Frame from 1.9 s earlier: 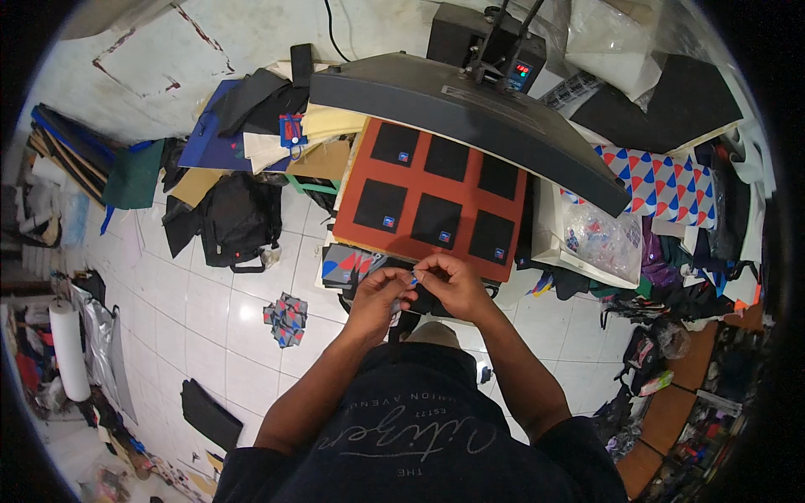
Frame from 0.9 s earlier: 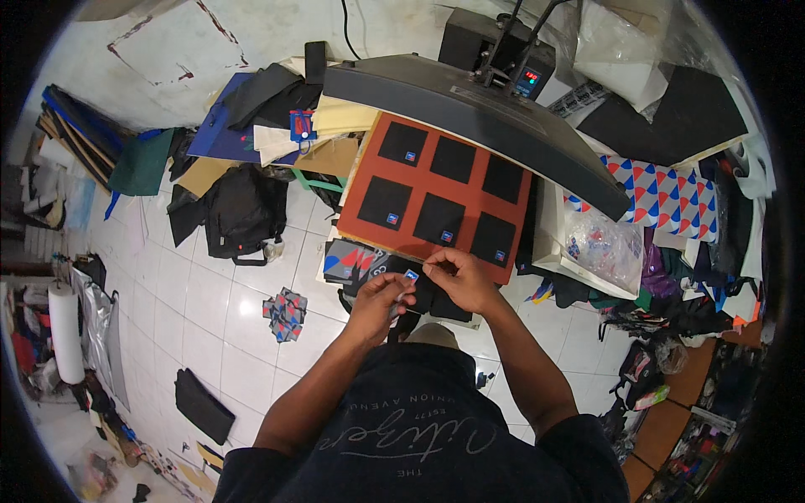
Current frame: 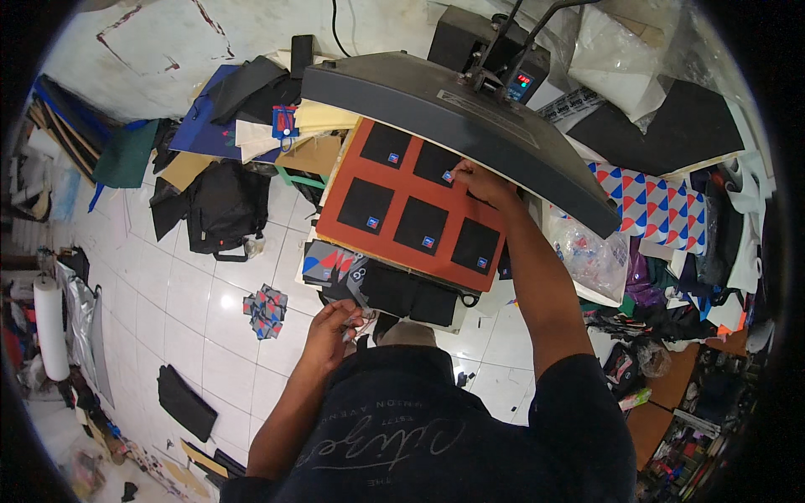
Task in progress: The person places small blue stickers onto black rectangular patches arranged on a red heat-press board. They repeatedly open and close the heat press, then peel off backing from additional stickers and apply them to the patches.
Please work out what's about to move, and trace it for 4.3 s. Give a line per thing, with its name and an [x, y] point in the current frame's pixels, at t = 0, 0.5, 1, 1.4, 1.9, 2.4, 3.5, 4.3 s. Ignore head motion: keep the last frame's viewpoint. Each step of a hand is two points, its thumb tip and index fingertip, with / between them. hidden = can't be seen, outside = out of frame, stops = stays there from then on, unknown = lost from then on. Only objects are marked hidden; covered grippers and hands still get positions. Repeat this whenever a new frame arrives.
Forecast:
bunch of stickers with clear backing: [352, 327] [353, 329] [355, 330] [356, 330] [356, 329] [367, 307] [381, 311] [384, 316]
left hand: [350, 307]/[353, 305] [349, 312]/[352, 310] [352, 312]/[355, 312] [354, 312]/[356, 312] [353, 312]/[356, 311] [368, 283]/[373, 274] [393, 281]/[399, 280] [399, 284]/[404, 285]
right hand: [459, 172]/[463, 172] [455, 174]/[460, 175] [452, 174]/[460, 179] [451, 175]/[460, 177] [465, 163]/[474, 161] [405, 272]/[408, 267] [416, 279]/[413, 275] [412, 287]/[413, 283]

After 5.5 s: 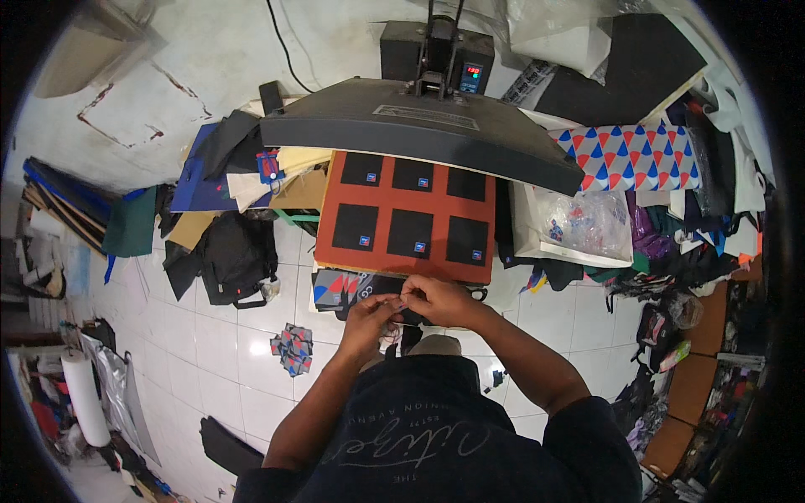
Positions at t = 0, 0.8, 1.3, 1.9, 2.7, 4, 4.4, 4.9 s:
small blue sticker: [400, 299] [479, 192] stops
bunch of stickers with clear backing: [390, 328] [384, 333] [386, 334] [384, 336] [385, 333] [397, 336] [436, 335] [564, 221]
left hand: [396, 302]/[400, 301] [381, 313]/[384, 310] [379, 319]/[381, 317] [380, 320]/[383, 317] [381, 318]/[382, 318] [392, 315]/[393, 308] [441, 315]/[444, 310] [570, 207]/[567, 207]
right hand: [408, 300]/[411, 296] [485, 191]/[486, 192] [487, 187]/[490, 186] [482, 188]/[487, 185] [481, 189]/[488, 183] [417, 312]/[411, 321] [471, 347]/[467, 355] [572, 358]/[567, 362]

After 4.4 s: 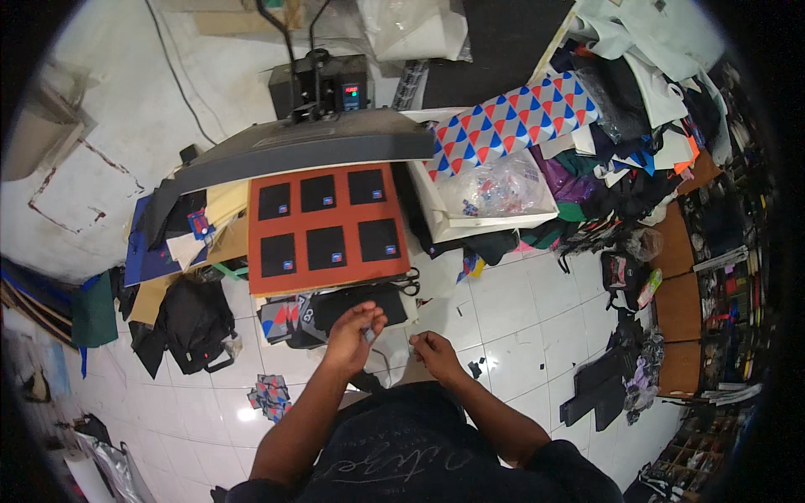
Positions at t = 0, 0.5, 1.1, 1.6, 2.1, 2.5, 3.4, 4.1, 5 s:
heat press lid with lever handle: [302, 145] [302, 145] [302, 145] [302, 145] [302, 145] [332, 138] [327, 213] [339, 211] [335, 213]
bunch of stickers with clear backing: [370, 332] [471, 198] hidden hidden hidden hidden hidden hidden hidden
left hand: [368, 312]/[371, 308] [473, 183]/[471, 185] [503, 201]/[510, 196] [550, 420]/[563, 412] [286, 428]/[282, 424] [324, 457]/[325, 456] [287, 401]/[288, 401] [281, 213]/[277, 193] [331, 203]/[324, 196]
right hand: [413, 338]/[413, 347] [527, 321]/[525, 327] [526, 316]/[524, 324] [528, 256]/[527, 262] outside outside [280, 243]/[311, 218] [306, 287]/[320, 267] [292, 285]/[298, 267]

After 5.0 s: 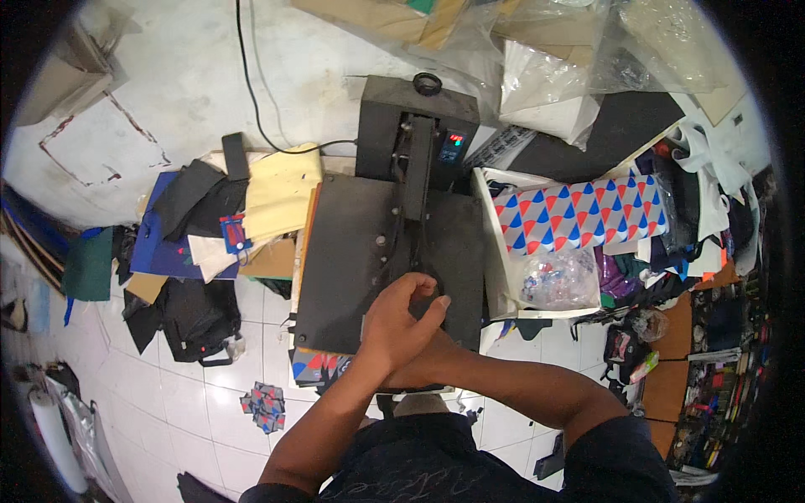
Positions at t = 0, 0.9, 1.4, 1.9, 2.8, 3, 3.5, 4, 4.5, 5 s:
left hand: [441, 302]/[430, 286] [432, 293]/[421, 285] [423, 289]/[417, 286] [422, 291]/[416, 290] [416, 289]/[414, 288] [413, 290]/[414, 290] [412, 289]/[412, 286] [410, 287]/[411, 285] stops
right hand: [371, 374]/[376, 349] [382, 373]/[375, 322] [371, 374]/[371, 336] [369, 373]/[373, 343] stops

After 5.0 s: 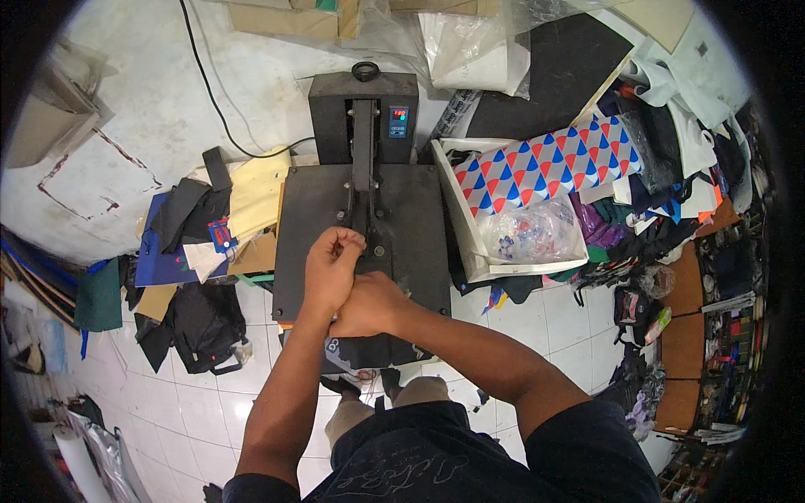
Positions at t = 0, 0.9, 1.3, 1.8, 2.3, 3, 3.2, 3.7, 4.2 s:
heat press lid with lever handle: [362, 233] [365, 231] [365, 242] [355, 240] [370, 211] [348, 222] [349, 215] [386, 154] [367, 178]
left hand: [357, 239]/[358, 242] [360, 240]/[362, 239] [339, 229]/[340, 224] [261, 402]/[265, 400] [356, 449]/[360, 448] [383, 464]/[387, 463] [368, 460]/[372, 458] [347, 455]/[353, 455] [320, 456]/[324, 454]
right hand: [331, 330]/[336, 306] [336, 328]/[340, 300] [331, 323]/[343, 292] [312, 228]/[346, 214] outside outside outside outside outside

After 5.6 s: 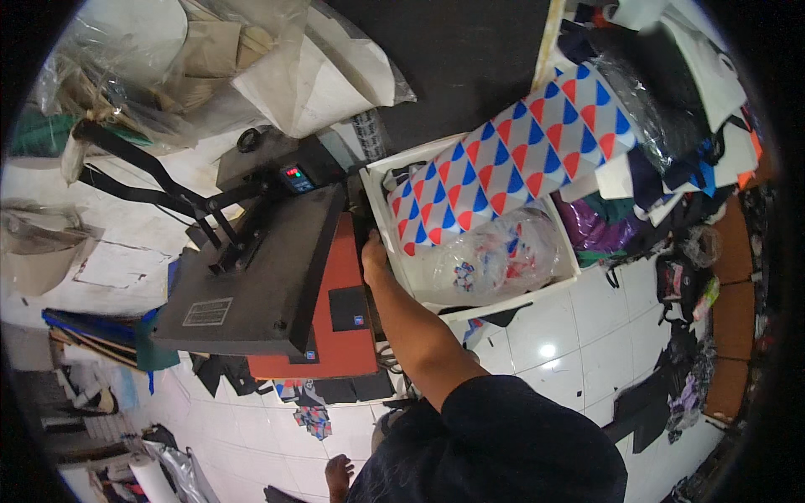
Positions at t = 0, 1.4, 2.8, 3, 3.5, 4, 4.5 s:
black rectangular patch: [263, 326] [263, 326] [273, 318] [270, 323] [270, 350] stops
left hand: [339, 456]/[342, 453] [288, 396]/[287, 395] [276, 336]/[264, 329] [270, 342]/[259, 334] [275, 366]/[258, 352] [273, 365]/[255, 352] [278, 369]/[264, 356]
right hand: [373, 231]/[374, 234] [383, 245]/[384, 228] [325, 363]/[334, 354] [324, 368]/[326, 357] [316, 361]/[314, 356] [317, 368]/[315, 362] [311, 369]/[307, 363]

